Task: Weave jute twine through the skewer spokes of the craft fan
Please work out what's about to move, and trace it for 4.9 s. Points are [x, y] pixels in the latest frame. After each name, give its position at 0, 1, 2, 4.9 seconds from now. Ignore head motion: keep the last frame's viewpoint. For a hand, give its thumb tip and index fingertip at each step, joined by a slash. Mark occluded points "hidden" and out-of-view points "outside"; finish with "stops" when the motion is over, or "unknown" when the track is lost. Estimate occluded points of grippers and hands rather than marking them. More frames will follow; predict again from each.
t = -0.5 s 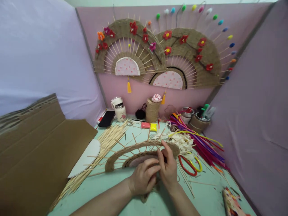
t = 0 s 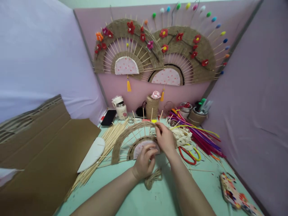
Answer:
white flip-lid drinking bottle: [121, 109] [120, 106] [126, 183] outside
left hand: [152, 157]/[158, 150] [121, 97]/[115, 96] [110, 198]/[129, 162] unknown
right hand: [157, 127]/[154, 124] [117, 113]/[123, 107] [121, 201]/[131, 172] outside/[145, 199]

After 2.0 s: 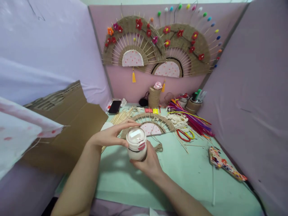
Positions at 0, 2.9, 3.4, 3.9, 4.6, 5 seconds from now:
half-woven jute fan with skewer spokes: [150, 123] [150, 123] [150, 123] [149, 124] [148, 120] [146, 116]
white flip-lid drinking bottle: [137, 145] [142, 164] [145, 169] [146, 161] stops
right hand: [133, 159]/[139, 142] [156, 175]/[152, 154] [154, 181]/[151, 158] [160, 172]/[154, 147] [156, 112]/[159, 113] [154, 107]/[156, 108]

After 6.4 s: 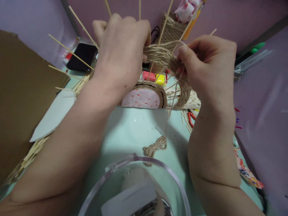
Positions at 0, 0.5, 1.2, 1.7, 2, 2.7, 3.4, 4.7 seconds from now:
half-woven jute fan with skewer spokes: [145, 82] [145, 86] [146, 92] [148, 92] [148, 92] [149, 93] stops
small bundle of jute twine: [155, 147] [155, 147] [156, 147] [155, 142] [155, 142] [168, 113] stops
right hand: [179, 51]/[176, 59] [178, 63]/[175, 70] [190, 58]/[187, 61] [190, 63]/[193, 70] [198, 66]/[199, 68] [228, 38]/[221, 35] [211, 68]/[199, 65] [204, 80]/[202, 83]

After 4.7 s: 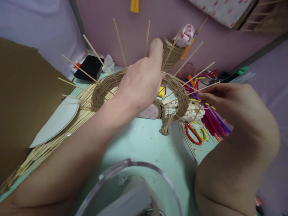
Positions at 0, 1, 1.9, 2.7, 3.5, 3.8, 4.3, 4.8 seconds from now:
half-woven jute fan with skewer spokes: [151, 107] [130, 98] [137, 98] [137, 99] [139, 96] [138, 97] [138, 94] [148, 93]
small bundle of jute twine: [166, 125] [165, 130] [169, 125] [171, 125] [171, 126] [171, 126] [172, 130] [181, 129]
left hand: [160, 74]/[160, 57] [190, 73]/[205, 48] [181, 86]/[185, 88] [181, 86]/[188, 88] [183, 87]/[183, 87] [189, 89]/[183, 89] [201, 77]/[194, 80] [183, 40]/[176, 49]
right hand: [200, 96]/[198, 98] [203, 94]/[206, 91] [219, 103]/[222, 101] [199, 114]/[200, 112] [188, 118]/[187, 120] [189, 117]/[189, 122] [201, 116]/[199, 119] [209, 104]/[205, 110]

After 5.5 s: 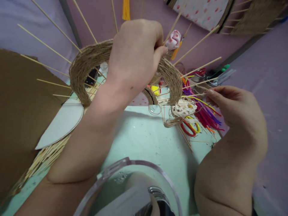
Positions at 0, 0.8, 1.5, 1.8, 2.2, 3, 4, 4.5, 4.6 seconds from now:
half-woven jute fan with skewer spokes: [140, 93] [140, 94] [121, 90] [139, 98] [139, 92] [139, 94] [146, 99] [174, 110] [172, 109]
white flip-lid drinking bottle: [144, 196] [144, 196] [144, 196] [144, 196] [144, 196] hidden [128, 173] hidden [71, 20]
left hand: [164, 49]/[162, 51] [165, 48]/[159, 50] [175, 70]/[172, 69] [177, 60]/[177, 59] unknown
right hand: [205, 91]/[204, 94] [189, 102]/[192, 112] [172, 111]/[163, 112] [169, 112]/[164, 114] [168, 112]/[162, 113] [168, 113]/[163, 113] [180, 120]/[172, 119] [210, 136]/[197, 134] [208, 134]/[194, 133]

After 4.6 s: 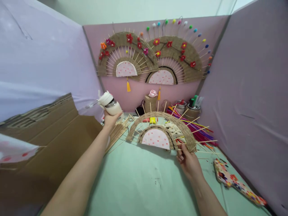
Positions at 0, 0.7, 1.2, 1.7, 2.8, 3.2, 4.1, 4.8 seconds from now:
half-woven jute fan with skewer spokes: [158, 130] [153, 133] [152, 130] [154, 126] [137, 123] [136, 129] [131, 140] [130, 141]
small bundle of jute twine: hidden hidden hidden hidden [170, 152] [168, 152] [165, 152] [168, 158]
white flip-lid drinking bottle: [111, 105] [121, 105] [123, 109] stops
left hand: [121, 112]/[110, 107] [127, 111]/[119, 106] [117, 115]/[113, 111] [154, 141]/[154, 140] [137, 134]/[139, 131] [135, 140]/[135, 136] [154, 156]/[157, 155] [154, 159]/[157, 156]
right hand: [181, 143]/[178, 146] [176, 143]/[172, 146] [178, 142]/[173, 144] [183, 144]/[176, 143] [175, 146]/[173, 144] [170, 150]/[169, 151] [160, 161]/[160, 163] [177, 162]/[178, 153]

